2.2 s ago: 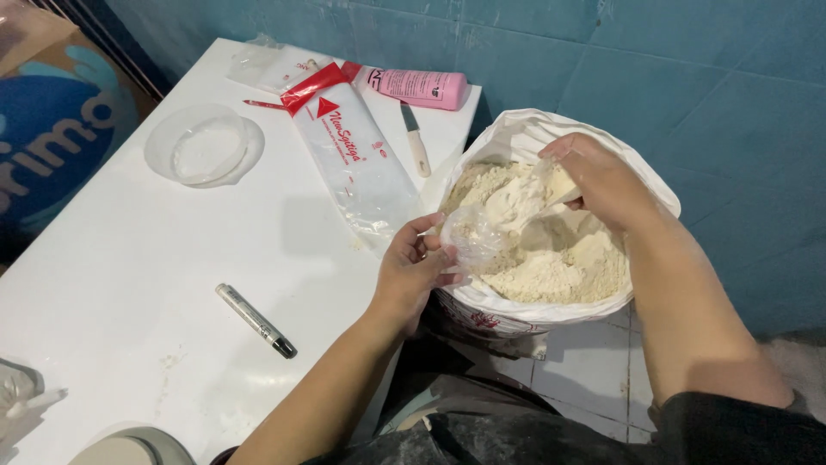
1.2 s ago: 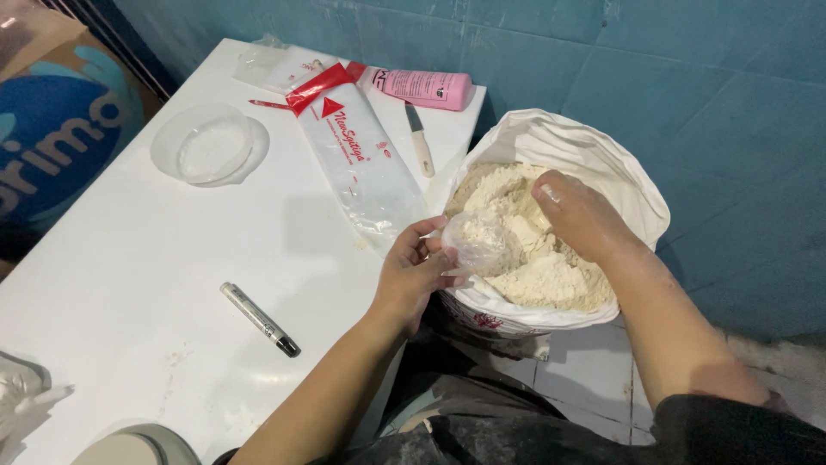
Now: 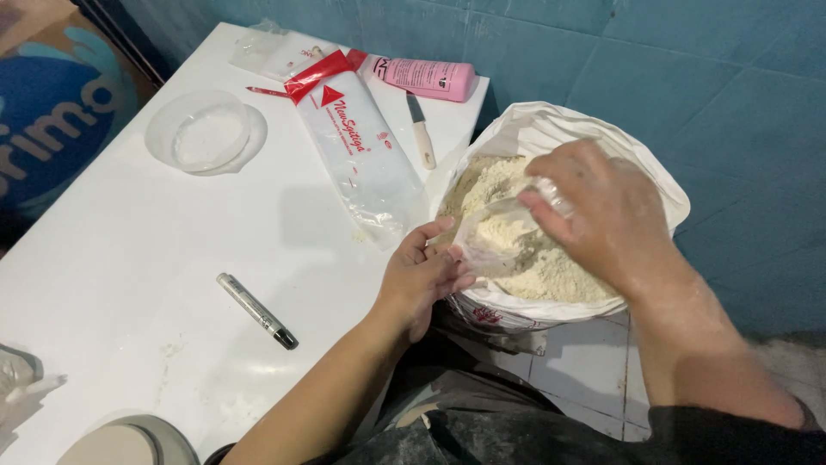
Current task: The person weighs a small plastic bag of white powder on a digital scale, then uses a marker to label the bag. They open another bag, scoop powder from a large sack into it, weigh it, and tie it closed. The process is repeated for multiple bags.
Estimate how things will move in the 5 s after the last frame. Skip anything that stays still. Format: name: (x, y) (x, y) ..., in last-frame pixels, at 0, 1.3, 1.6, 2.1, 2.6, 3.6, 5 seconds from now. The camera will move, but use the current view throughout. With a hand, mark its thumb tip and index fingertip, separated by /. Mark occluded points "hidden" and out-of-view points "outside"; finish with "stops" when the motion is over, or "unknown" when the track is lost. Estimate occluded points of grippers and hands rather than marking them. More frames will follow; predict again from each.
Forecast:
clear plastic bag of flour: (490, 243) (495, 235) (492, 239) (493, 233) (503, 228) (508, 222) (515, 219)
clear plastic scoop: (536, 207) (546, 199) (531, 197) (532, 197) (594, 240) (546, 195) (558, 198)
left hand: (455, 249)/(450, 227) (464, 258)/(449, 197) (470, 267)/(453, 199) (475, 223)/(462, 180) (491, 231)/(482, 230) (498, 208)/(491, 212) (510, 210)/(502, 215)
right hand: (525, 195)/(530, 174) (576, 156)/(562, 173) (531, 175)/(526, 184) (522, 192)/(523, 164) (594, 218)/(609, 218) (564, 152)/(555, 162) (578, 164)/(569, 163)

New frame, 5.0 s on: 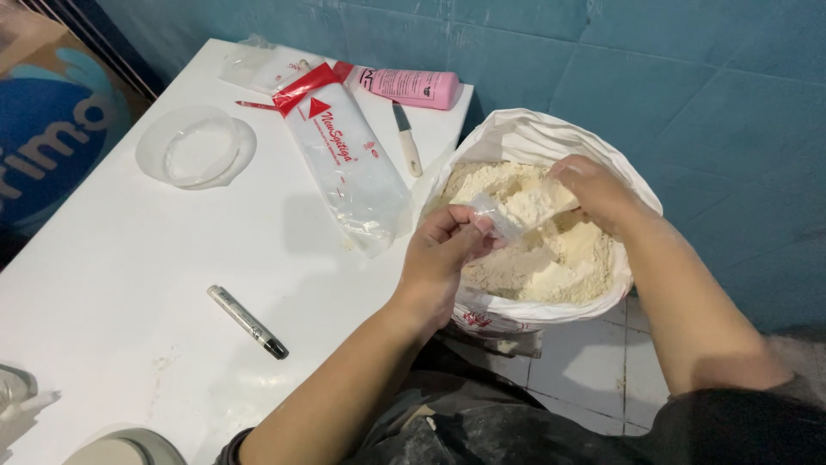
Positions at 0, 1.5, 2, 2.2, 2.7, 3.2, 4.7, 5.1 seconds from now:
clear plastic bag of flour: (493, 226) (497, 210) (503, 211) (505, 212) (512, 201) stops
clear plastic scoop: (542, 203) (513, 183) (560, 167) (554, 157) (529, 166) (561, 167) (601, 146) (547, 227)
left hand: (488, 217)/(481, 223) (487, 216)/(483, 221) (495, 212)/(488, 218) (498, 207)/(491, 213) (503, 207)/(497, 210) (499, 208)/(492, 213) (493, 209)/(486, 213) (492, 206)/(485, 210)
right hand: (560, 168)/(551, 168) (504, 175)/(501, 171) (577, 130)/(565, 128) (569, 114)/(564, 117) (512, 171)/(525, 144) (556, 159)/(563, 153) (598, 116)/(611, 98) (545, 241)/(547, 222)

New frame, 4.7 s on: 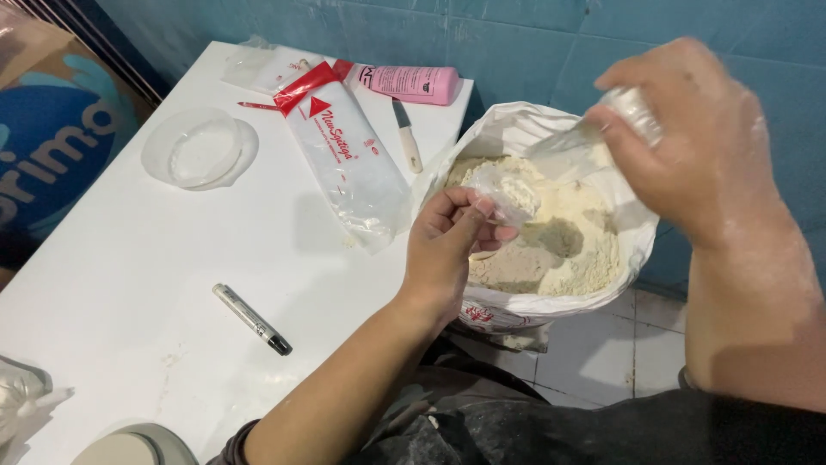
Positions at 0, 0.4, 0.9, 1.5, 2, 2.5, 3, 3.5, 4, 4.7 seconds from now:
clear plastic scoop: (594, 136) (546, 219) (587, 197) (532, 149) (620, 133) (545, 227) (589, 154) (533, 136) (608, 97) (559, 143)
left hand: (487, 202)/(480, 206) (487, 198)/(480, 203) (488, 200)/(487, 203) (498, 198)/(488, 204) (483, 192)/(477, 196) (483, 188)/(478, 195) (486, 193)/(479, 197) (500, 168)/(504, 178) (482, 169)/(483, 178) (481, 168)/(478, 172)
right hand: (589, 105)/(604, 86) (544, 234)/(547, 214) (596, 160)/(586, 174) (519, 146)/(518, 129) (646, 89)/(657, 82) (562, 208)/(535, 207) (603, 106)/(595, 129) (519, 131)/(514, 136) (631, 54)/(651, 28) (583, 88)/(570, 106)

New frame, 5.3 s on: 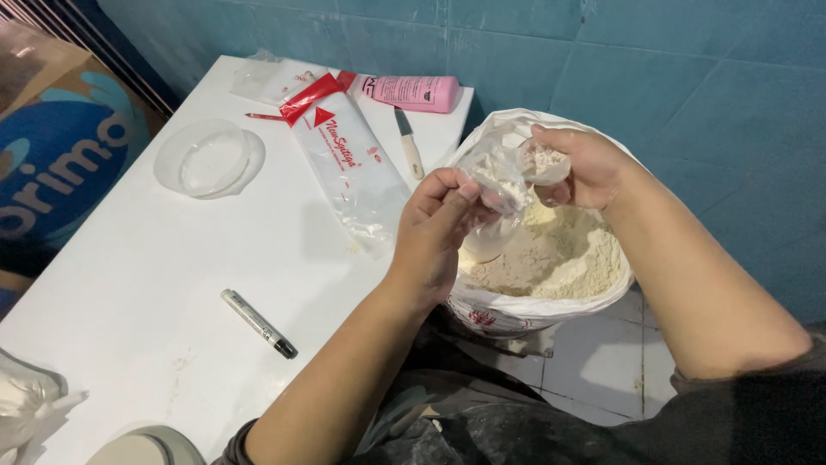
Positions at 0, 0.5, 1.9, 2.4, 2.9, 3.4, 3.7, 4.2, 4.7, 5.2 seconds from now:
clear plastic scoop: (537, 161) (570, 167) (555, 214) (566, 119) (531, 131) (592, 104) (582, 127) (570, 157) (563, 107) (620, 99)
left hand: (474, 182)/(472, 186) (470, 180)/(471, 183) (449, 182)/(443, 179) (456, 184)/(441, 171) (457, 183)/(432, 152) (459, 185)/(447, 163) (460, 183)/(456, 168) (456, 180)/(450, 161) (465, 181)/(454, 158) (466, 187)/(451, 154)
right hand: (535, 127)/(525, 162) (572, 118)/(565, 128) (553, 185)/(562, 197) (582, 73)/(575, 93) (486, 135)/(520, 114) (622, 63)/(631, 59) (527, 180)/(542, 178) (588, 114)/(580, 135) (597, 25)/(578, 58) (640, 82)/(663, 26)

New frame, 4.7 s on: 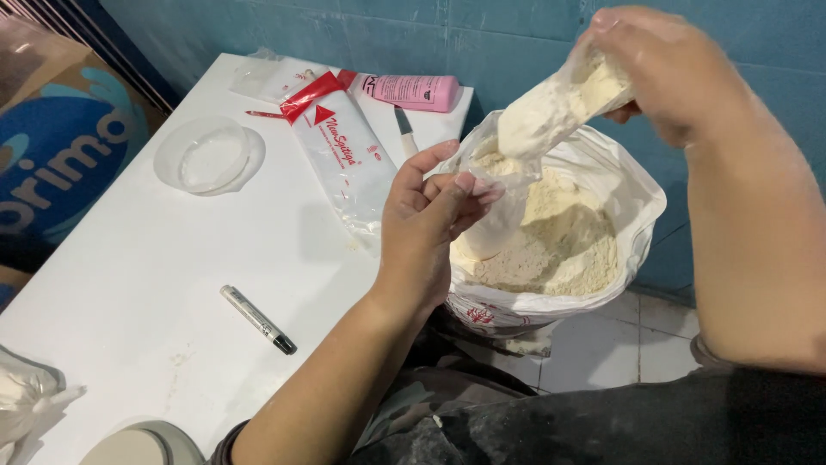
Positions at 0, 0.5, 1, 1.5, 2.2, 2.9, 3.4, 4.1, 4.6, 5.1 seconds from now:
clear plastic bag of flour: (494, 200) (496, 199) (495, 202) (503, 194) (516, 196) (545, 144) (652, 103) (562, 155) (425, 258) outside
clear plastic scoop: (563, 103) (619, 94) hidden hidden hidden hidden hidden hidden hidden hidden
left hand: (465, 174)/(455, 152) (466, 180)/(452, 148) (469, 174)/(458, 144) (470, 159)/(459, 115) (507, 163)/(519, 161) (560, 208)/(512, 114) (516, 191)/(525, 182) (528, 210)/(519, 152) (428, 323)/(381, 220) outside
right hand: (596, 23)/(577, 55) (639, 77)/(661, 22) (558, 172)/(549, 148) (578, 143)/(550, 156) (508, 219)/(488, 171) (591, 56)/(532, 102) outside/(651, 32) (585, 42)/(540, 95) (440, 190)/(409, 203) outside

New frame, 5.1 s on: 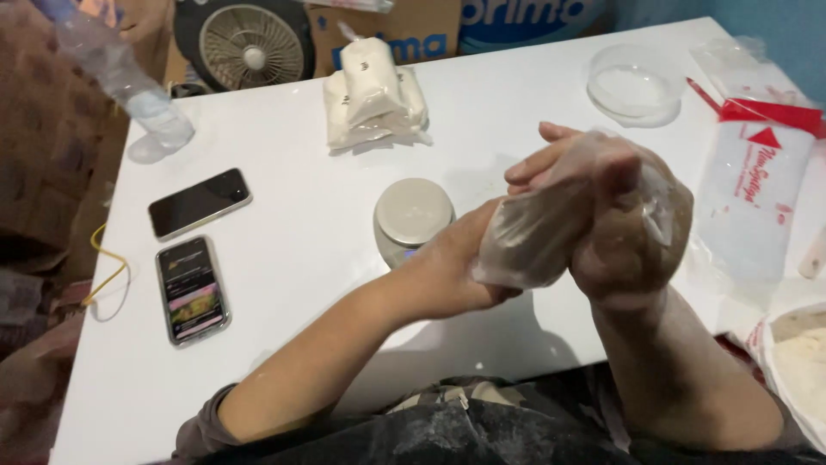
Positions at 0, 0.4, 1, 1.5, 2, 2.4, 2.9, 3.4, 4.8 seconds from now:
clear plastic bag of flour: (549, 220) (408, 145) (402, 148) (421, 129) (416, 140) stops
left hand: (520, 290)/(535, 206) (414, 210)/(406, 141) (399, 186)/(375, 129) (378, 168)/(392, 132) (357, 186)/(355, 152) (365, 216)/(349, 150) (684, 358)/(750, 237) outside outside
right hand: (635, 200)/(549, 189) (427, 58)/(388, 93) (438, 158)/(447, 79) (374, 205)/(414, 146) (437, 212)/(457, 139) (474, 200)/(474, 143) (664, 290)/(700, 232) outside outside

